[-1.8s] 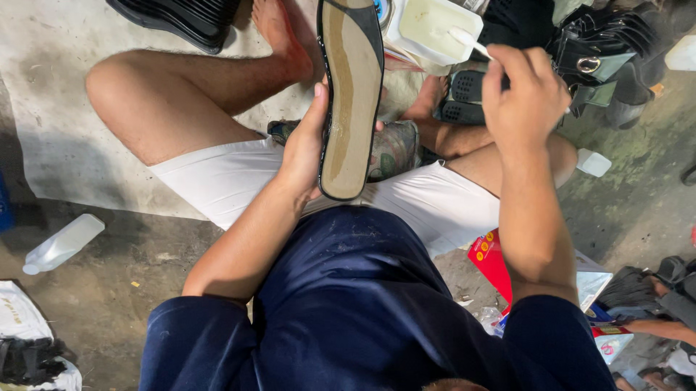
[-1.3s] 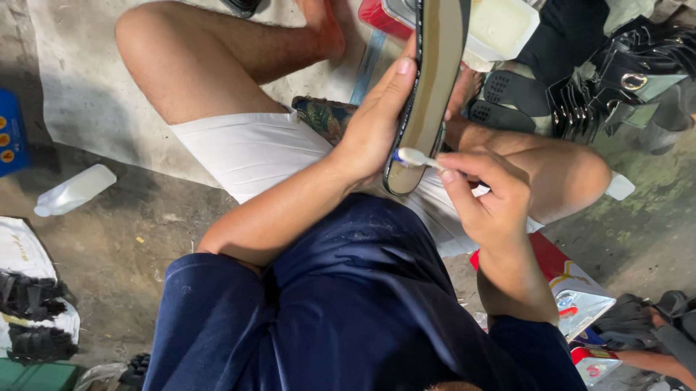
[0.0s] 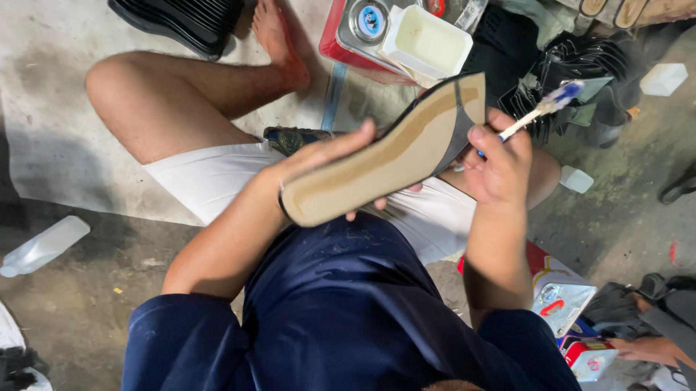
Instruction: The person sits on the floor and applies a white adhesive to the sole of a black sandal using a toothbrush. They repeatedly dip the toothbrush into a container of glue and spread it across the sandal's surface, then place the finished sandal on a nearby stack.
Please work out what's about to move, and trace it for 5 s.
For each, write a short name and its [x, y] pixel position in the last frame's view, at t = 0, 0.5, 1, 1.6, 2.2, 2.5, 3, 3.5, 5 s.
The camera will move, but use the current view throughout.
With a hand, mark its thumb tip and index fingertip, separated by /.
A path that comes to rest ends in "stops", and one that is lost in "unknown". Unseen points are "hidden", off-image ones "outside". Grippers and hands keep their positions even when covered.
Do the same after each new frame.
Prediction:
white and blue toothbrush: [530, 117] [512, 143] [455, 139] [438, 150] [477, 75] [485, 77] [490, 97] [456, 123] [406, 186]
black-edged sandal with tan sole and strap: [386, 154] [398, 104] [425, 145] [415, 138] [379, 161] [382, 147] [384, 138] [403, 145] [394, 135]
left hand: [365, 124]/[407, 148] [393, 137]/[381, 92] [411, 178]/[413, 114] [405, 183]/[396, 101] [344, 109]/[395, 119] [343, 102]/[398, 114] [362, 100]/[411, 122] [383, 136]/[408, 102] [368, 114]/[397, 87]
right hand: [483, 129]/[478, 112] [485, 152]/[514, 139] [458, 146]/[468, 138] [449, 151]/[456, 147] [487, 88]/[484, 77] [496, 95]/[492, 83] [499, 114]/[497, 102] [463, 138]/[469, 123] [426, 177]/[428, 173]

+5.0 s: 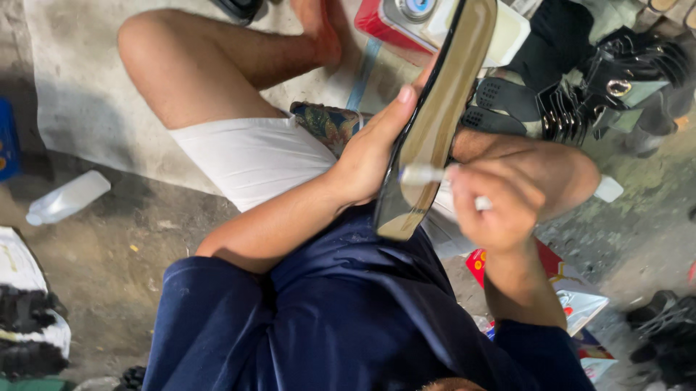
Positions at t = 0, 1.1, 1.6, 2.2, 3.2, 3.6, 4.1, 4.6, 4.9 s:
white and blue toothbrush: [440, 175] [533, 90] [431, 159] [420, 166] [421, 172] [431, 187] [482, 186] [453, 184] [464, 202]
black-edged sandal with tan sole and strap: [435, 117] [394, 94] [428, 99] [423, 98] [431, 110] [429, 107] [418, 102] [411, 97] [400, 100]
left hand: [411, 92]/[444, 62] [364, 61]/[415, 87] [402, 67]/[449, 77] [397, 60]/[445, 78] [406, 66]/[450, 94] [403, 63]/[451, 86] [384, 51]/[447, 71] [378, 47]/[444, 65] [360, 47]/[432, 59]
right hand: [463, 166]/[467, 162] [538, 98]/[535, 88] [447, 163]/[447, 151] [435, 167]/[433, 162] [438, 170]/[432, 166] [443, 183]/[442, 183] [486, 184]/[492, 176] [472, 187]/[468, 182] [476, 200]/[474, 194]

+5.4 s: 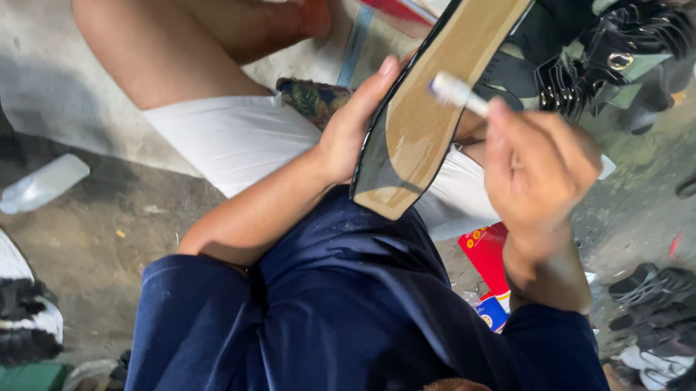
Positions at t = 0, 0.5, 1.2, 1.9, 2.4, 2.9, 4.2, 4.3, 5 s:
white and blue toothbrush: [478, 105] [441, 129] [598, 85] outside [662, 122] [659, 107] outside outside outside
black-edged sandal with tan sole and strap: [433, 103] [422, 85] [478, 55] outside hidden hidden outside stops
left hand: [381, 54]/[446, 59] [372, 40]/[445, 51] [252, 63]/[392, 36] [442, 13]/outside unknown
right hand: [488, 126]/[486, 113] [463, 145]/[469, 143] [666, 82]/[597, 76] outside outside/[671, 121] outside/[669, 109] outside outside outside

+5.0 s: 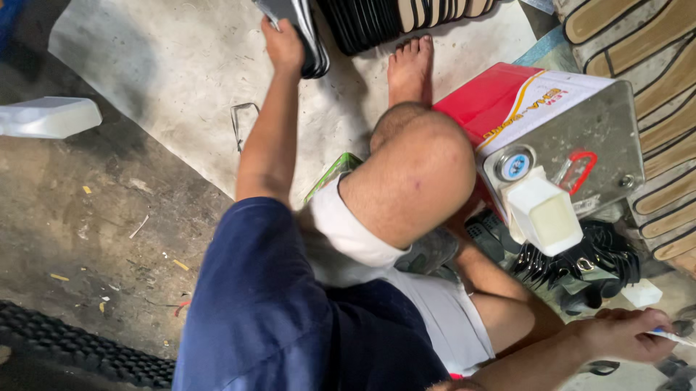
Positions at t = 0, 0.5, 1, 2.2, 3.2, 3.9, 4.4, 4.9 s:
white and blue toothbrush: [669, 337] [632, 276] [584, 269] [563, 273] [513, 283] [475, 295] [467, 310] [594, 302]
bunch of black-edged tan soles: [299, 30] [467, 241] [458, 283] [481, 241] [501, 273] [496, 251] [492, 248] [463, 265]
left hand: [279, 0]/outside [396, 284]/[439, 273] [443, 298]/[466, 293] [472, 232]/[481, 239] [488, 270]/[494, 277] [502, 220]/[525, 226] [504, 207]/[503, 254] [482, 243]/[477, 286]
right hand: [669, 313]/[651, 316] [528, 283]/[586, 252] [529, 256]/[541, 261] [563, 290]/[571, 280] [522, 292]/[528, 291] [487, 303]/[491, 300] [480, 313]/[482, 311] [542, 304]/[553, 264]

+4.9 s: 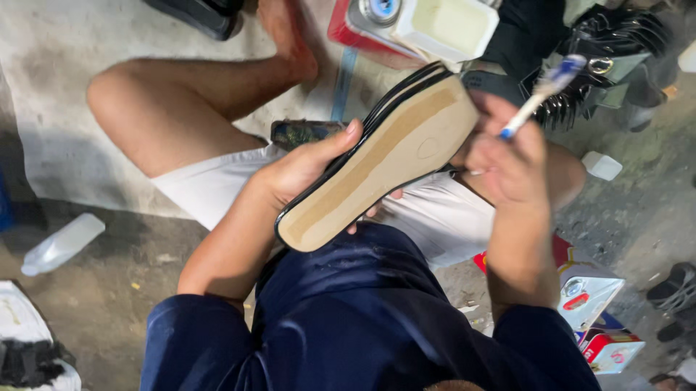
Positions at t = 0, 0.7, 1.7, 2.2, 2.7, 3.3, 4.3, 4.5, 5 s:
white and blue toothbrush: [535, 102] [522, 101] [432, 134] [440, 133] [479, 46] [476, 107] [427, 134] [418, 148] [404, 183]
bunch of black-edged tan soles: [378, 157] [387, 97] [400, 129] [403, 144] [325, 162] [360, 159] [385, 152] [379, 141] [366, 131]
left hand: [345, 120]/[400, 167] [391, 132]/[360, 75] [411, 175]/[393, 106] [406, 177]/[385, 108] [303, 102]/[360, 98] [348, 120]/[382, 121] [371, 117]/[401, 96] [366, 113]/[395, 79] [340, 86]/[352, 56]
right hand: [487, 141]/[479, 98] [501, 128]/[524, 107] [449, 137]/[454, 127] [462, 129]/[467, 123] [495, 60]/[488, 47] [484, 116]/[484, 102] [439, 138]/[441, 129] [429, 150]/[431, 143] [414, 180]/[415, 174]

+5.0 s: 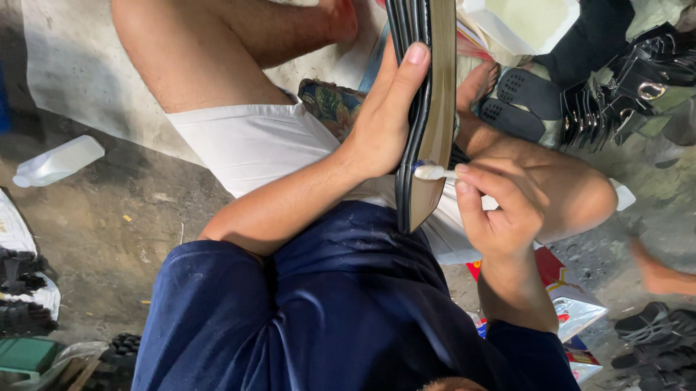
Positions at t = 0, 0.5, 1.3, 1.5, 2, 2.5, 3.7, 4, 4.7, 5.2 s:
white and blue toothbrush: [450, 174] [461, 171] [548, 61] [558, 27] [544, 113] [462, 135] [449, 181] [444, 181] [492, 195] [455, 194]
bunch of black-edged tan soles: [426, 109] [431, 112] [394, 105] [405, 111] [426, 87] [442, 103] [438, 114] [441, 119] [437, 123] [421, 115]
left hand: [416, 51]/[433, 19] [422, 60]/[452, 47] [375, 42]/[427, 68] [393, 65]/[442, 90] [415, 51]/[452, 85] [439, 60]/[475, 45] [440, 58]/[470, 89] [443, 60]/[473, 94] [435, 56]/[484, 90] [402, 37]/[470, 56]
right hand: [462, 174]/[466, 168] [475, 176]/[475, 167] [558, 87]/[559, 74] [573, 47]/[571, 35] [548, 127]/[552, 111] [477, 148]/[481, 137] [465, 172]/[466, 168] [463, 171]/[460, 167] [513, 189]/[508, 180] [481, 189]/[480, 181]

